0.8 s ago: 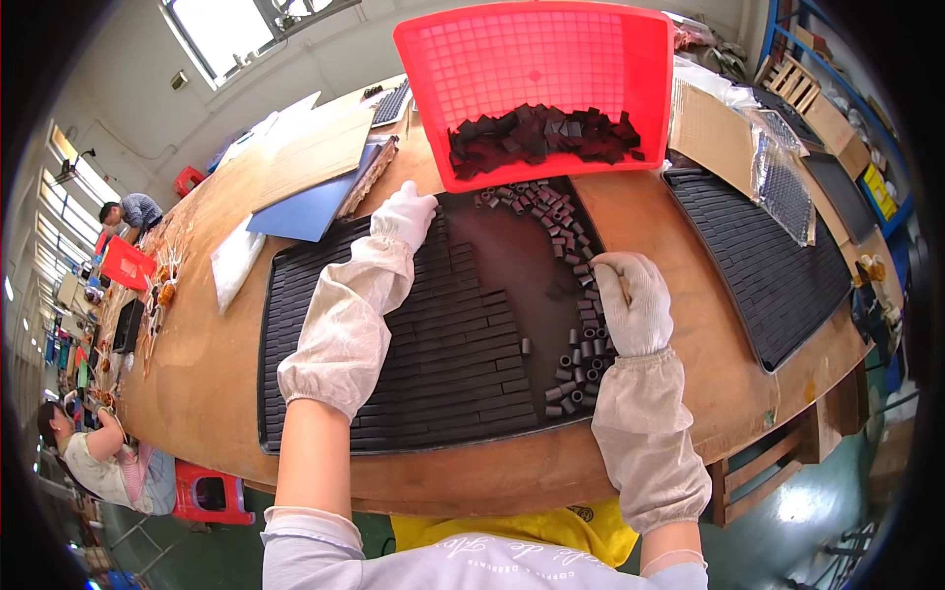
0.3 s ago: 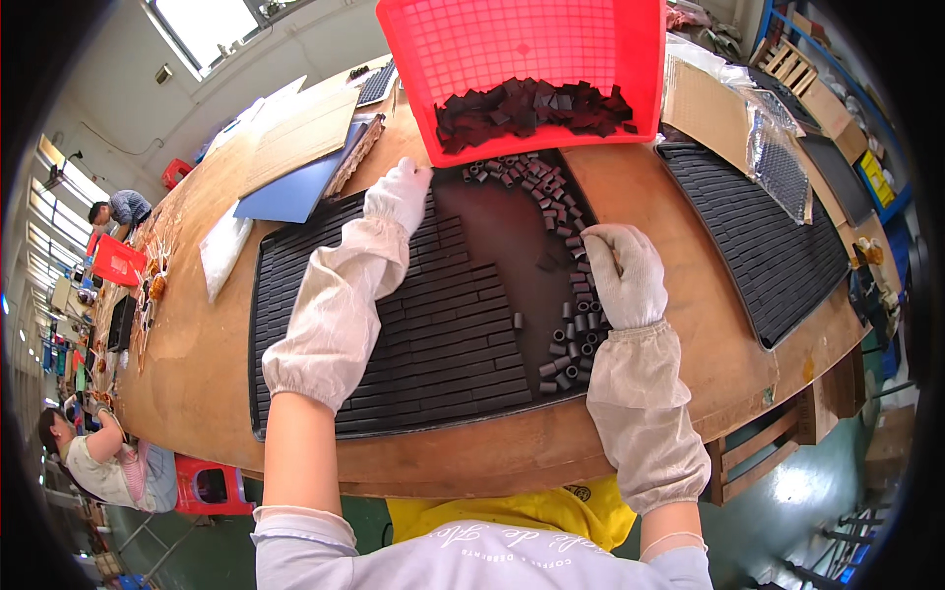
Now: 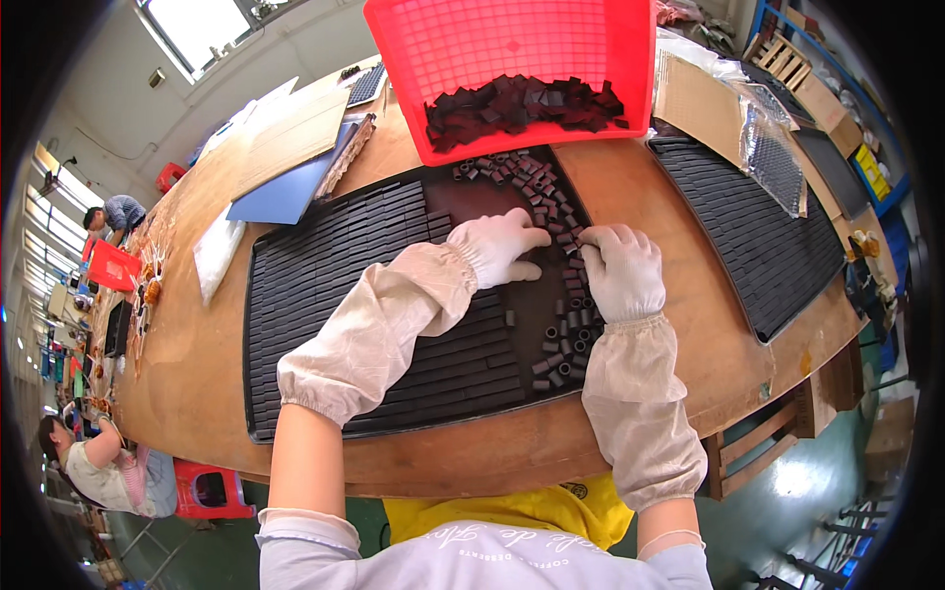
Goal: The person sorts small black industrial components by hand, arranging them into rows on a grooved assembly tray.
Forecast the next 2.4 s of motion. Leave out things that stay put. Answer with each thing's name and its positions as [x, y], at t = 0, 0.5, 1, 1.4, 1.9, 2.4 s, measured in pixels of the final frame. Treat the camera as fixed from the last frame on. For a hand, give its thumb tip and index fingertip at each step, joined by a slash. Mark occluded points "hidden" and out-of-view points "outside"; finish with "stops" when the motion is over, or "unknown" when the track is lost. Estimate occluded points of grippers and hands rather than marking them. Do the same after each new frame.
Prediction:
bunch of flat black pieces: [543, 258] [547, 261] [514, 286] [489, 291] [472, 304] [460, 314]
left hand: [534, 272]/[538, 244] [531, 266]/[533, 254] [499, 276]/[502, 286] [485, 281]/[493, 291] [486, 279]/[489, 292] [488, 284]/[500, 286]
right hand: [588, 246]/[589, 238] [581, 255]/[582, 244] [560, 287]/[564, 274] [547, 280]/[552, 260] [525, 304]/[522, 287] [542, 290]/[531, 275]

